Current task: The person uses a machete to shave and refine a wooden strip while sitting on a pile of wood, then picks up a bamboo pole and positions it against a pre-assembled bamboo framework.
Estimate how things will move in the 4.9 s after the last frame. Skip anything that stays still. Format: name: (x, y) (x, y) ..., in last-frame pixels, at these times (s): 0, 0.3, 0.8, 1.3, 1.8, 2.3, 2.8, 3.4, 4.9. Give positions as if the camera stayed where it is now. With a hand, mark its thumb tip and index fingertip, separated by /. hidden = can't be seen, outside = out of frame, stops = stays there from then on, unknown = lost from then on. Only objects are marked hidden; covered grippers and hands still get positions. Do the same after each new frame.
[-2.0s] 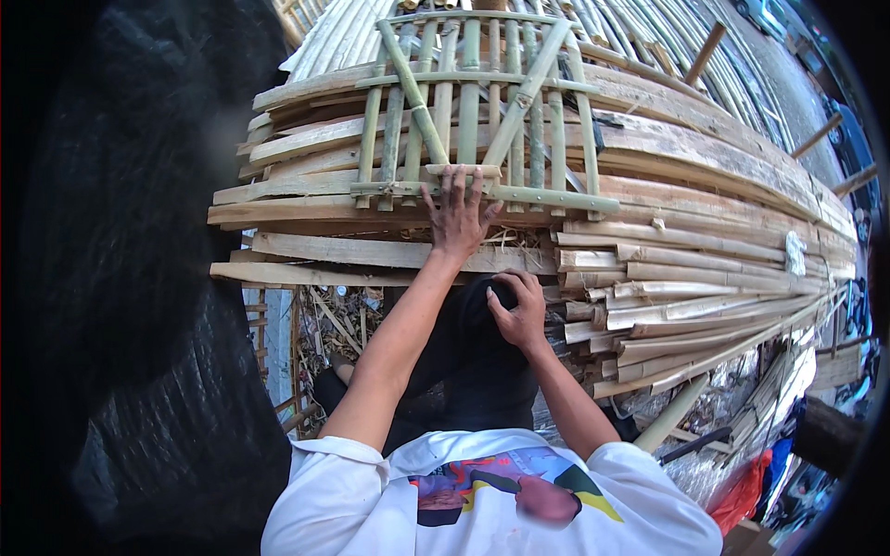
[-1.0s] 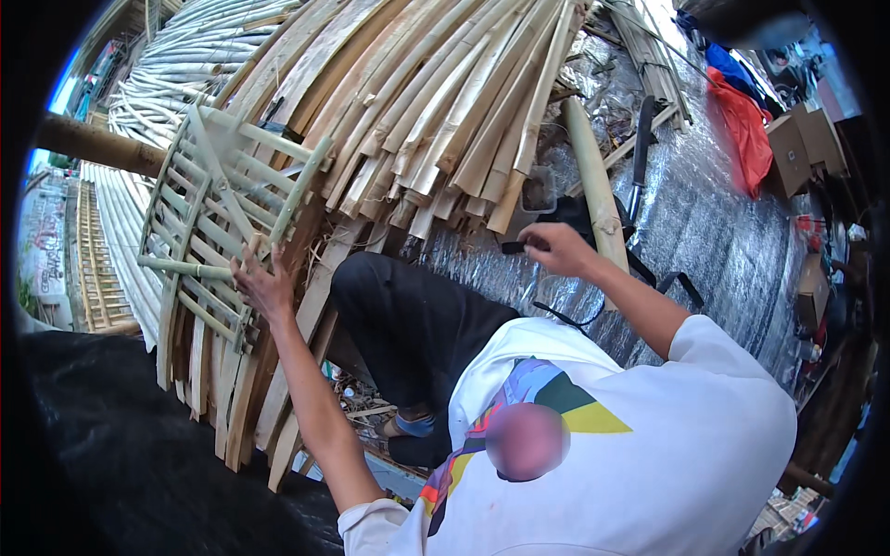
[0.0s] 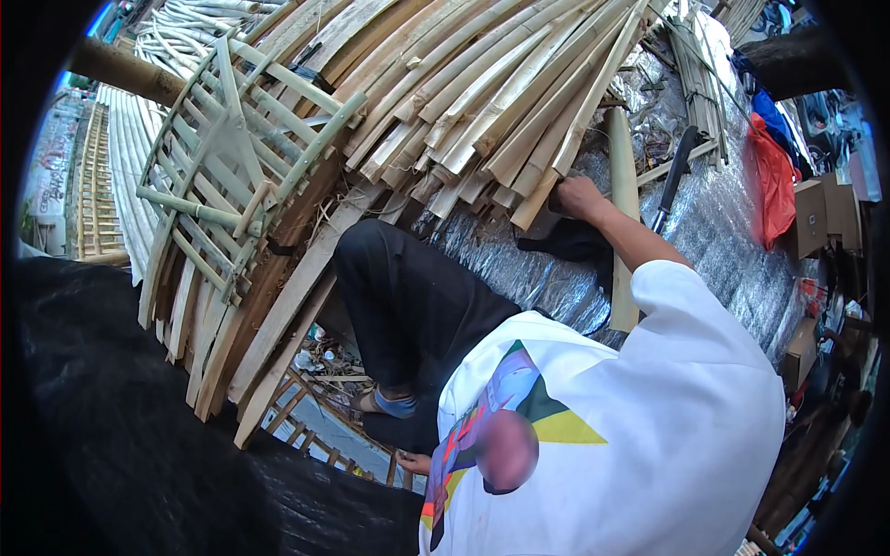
thick bamboo pole: (624, 208) (624, 208) (624, 208) (624, 208) (624, 208) (624, 208) (627, 218) (638, 222) (647, 218)
left hand: (400, 450)/(392, 451) (406, 450)/(397, 449) (382, 418)/(370, 416) (380, 381)/(368, 376) (400, 313)/(376, 305) (382, 332)/(375, 331) (347, 387)/(342, 385) (332, 390)/(325, 386) (303, 293)/(299, 294)
right hand: (559, 203)/(567, 198) (564, 205)/(568, 200) (560, 207)/(559, 201) (380, 313)/(371, 307) (395, 308)/(385, 307) (471, 278)/(463, 263) (605, 253)/(649, 220) (611, 264)/(619, 251) (624, 259)/(619, 250)

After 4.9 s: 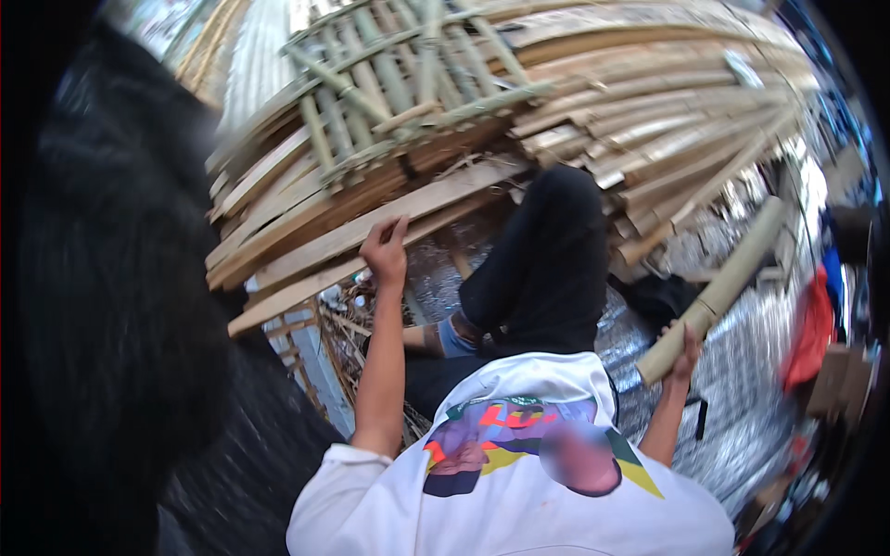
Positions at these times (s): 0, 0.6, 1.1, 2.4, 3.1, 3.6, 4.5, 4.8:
thick bamboo pole: (719, 293) (501, 110) (439, 140) (442, 144) (404, 126) (403, 139) (497, 136) (468, 169)
short flat wooden strip: (403, 118) (403, 118) (395, 121) (399, 122) hidden hidden (413, 175) (403, 205)
left hand: (402, 219)/(396, 218) (394, 117)/(388, 120) (389, 123)/(384, 123) (398, 124)/(388, 124) (398, 125)/(392, 127) (399, 125)/(394, 127) (400, 176)/(394, 179) (399, 202)/(394, 204)
right hand: (686, 324)/(681, 317) (507, 225)/(526, 191) (462, 226)/(480, 193) (462, 221)/(480, 195) (446, 211)/(462, 169) (442, 206)/(458, 164) (498, 208)/(513, 182) (482, 247)/(495, 217)

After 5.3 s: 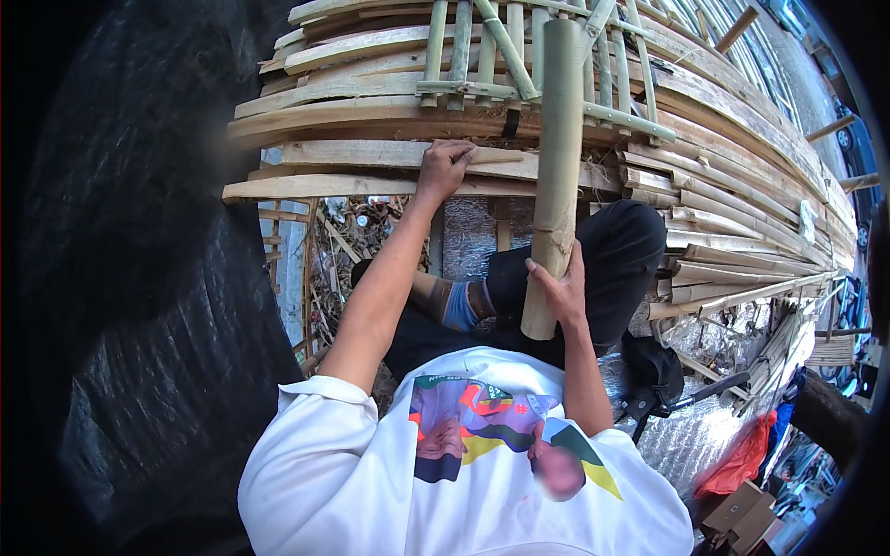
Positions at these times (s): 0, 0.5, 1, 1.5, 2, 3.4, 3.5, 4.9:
thick bamboo pole: (558, 178) (500, 183) (493, 182) (627, 45) (645, 62) (646, 92) (646, 92) (647, 76)
short flat wooden strip: (489, 156) (483, 154) (477, 152) (470, 151) (469, 159) (485, 168) (486, 169) (487, 154)
left hand: (475, 150)/(472, 145) (466, 160)/(470, 147) (454, 161)/(458, 155) (445, 157)/(443, 158) (443, 169)/(441, 167) (483, 184)/(481, 170) (483, 183)/(479, 167) (466, 156)/(461, 151)
right hand: (531, 262)/(553, 237) (501, 276)/(524, 234) (498, 276)/(524, 231) (601, 116)/(635, 104) (616, 100)/(648, 83) (489, 186)/(488, 178) (488, 186)/(487, 179) (628, 170)/(649, 139)

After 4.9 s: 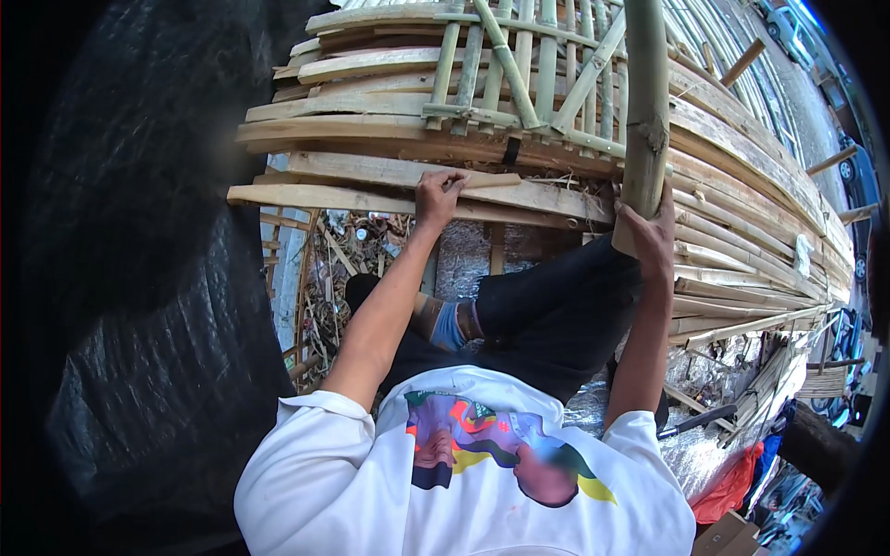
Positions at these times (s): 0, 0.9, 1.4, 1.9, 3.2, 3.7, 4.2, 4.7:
thick bamboo pole: (647, 111) (458, 162) (457, 155) (480, 132) (491, 171) (479, 178) (490, 188) (490, 172)
short flat wooden strip: (487, 181) hidden hidden (470, 178) (469, 188) stops
right hand: (621, 204)/(645, 174) (551, 249)/(537, 198) (542, 233)/(536, 195) (557, 211)/(559, 179) (545, 261)/(550, 220) (544, 269)/(544, 230) (556, 264)/(556, 230) (549, 258)/(548, 221)

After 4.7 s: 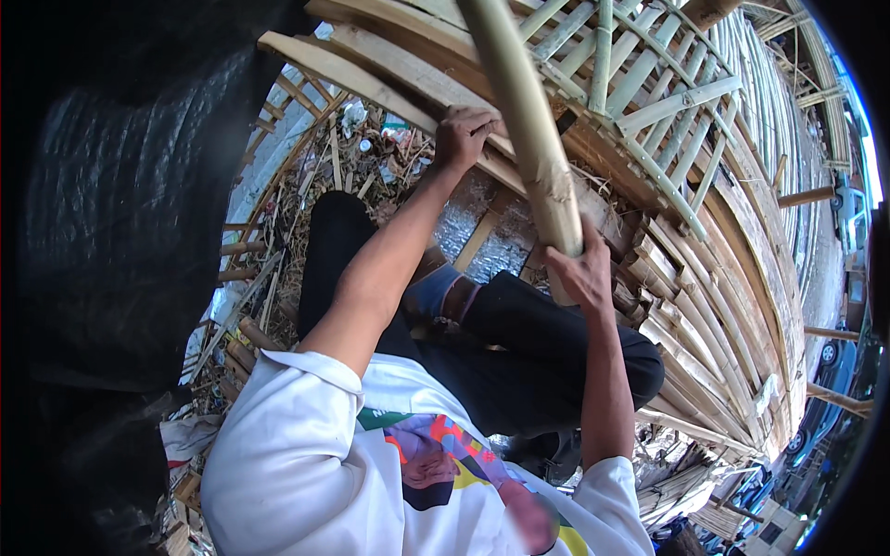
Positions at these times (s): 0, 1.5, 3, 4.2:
thick bamboo pole: (533, 132) (522, 154) (595, 138) (525, 136)
short flat wooden strip: (498, 142) hidden (509, 151) (467, 144)
left hand: (496, 124)/(495, 114) (480, 140)/(459, 112) (493, 160)/(484, 170) (459, 152)/(464, 170)
right hand: (547, 250)/(564, 213) (544, 264)/(561, 231) (586, 267)/(607, 233) (540, 252)/(563, 212)

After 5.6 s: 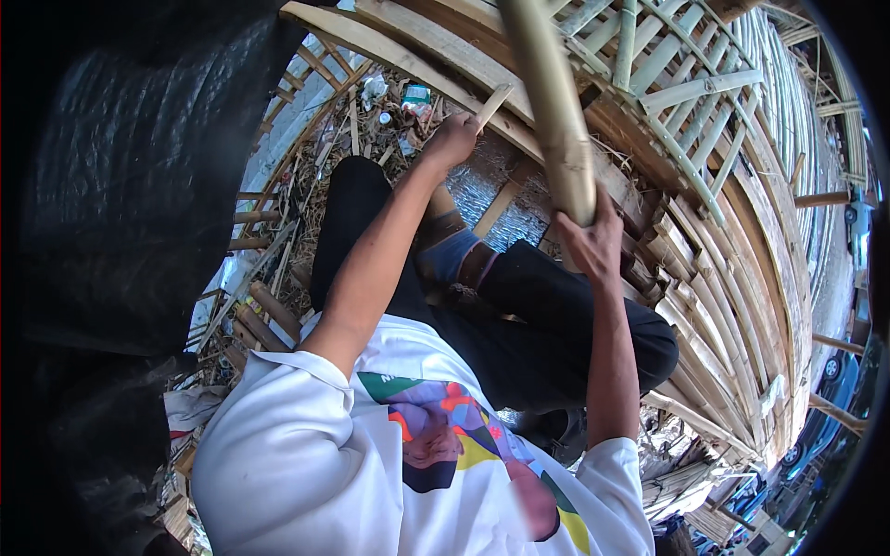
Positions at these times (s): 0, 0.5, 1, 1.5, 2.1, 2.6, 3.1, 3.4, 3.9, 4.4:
thick bamboo pole: (556, 111) (527, 108) (553, 100) (573, 103) (521, 112) (531, 106) (649, 112) (713, 143) (704, 149) (719, 161)
short flat wooden strip: (488, 110) (483, 113) (484, 108) (489, 112) (475, 117) (480, 113) (488, 71) (592, 43) (603, 50) (621, 75)
left hand: (477, 118)/(478, 135) (473, 119)/(478, 136) (471, 119)/(474, 136) (476, 120)/(478, 136) (465, 125)/(467, 136) (464, 123)/(465, 139) (471, 76)/(469, 100) (581, 33)/(564, 43) (597, 36)/(580, 37) (616, 65)/(585, 48)
right hand: (558, 214)/(582, 176) (547, 214)/(570, 179) (555, 204)/(579, 170) (565, 205)/(589, 170) (543, 216)/(566, 180) (545, 212)/(567, 175) (602, 213)/(623, 191) (645, 214)/(660, 202) (645, 209)/(654, 204) (656, 213)/(663, 206)

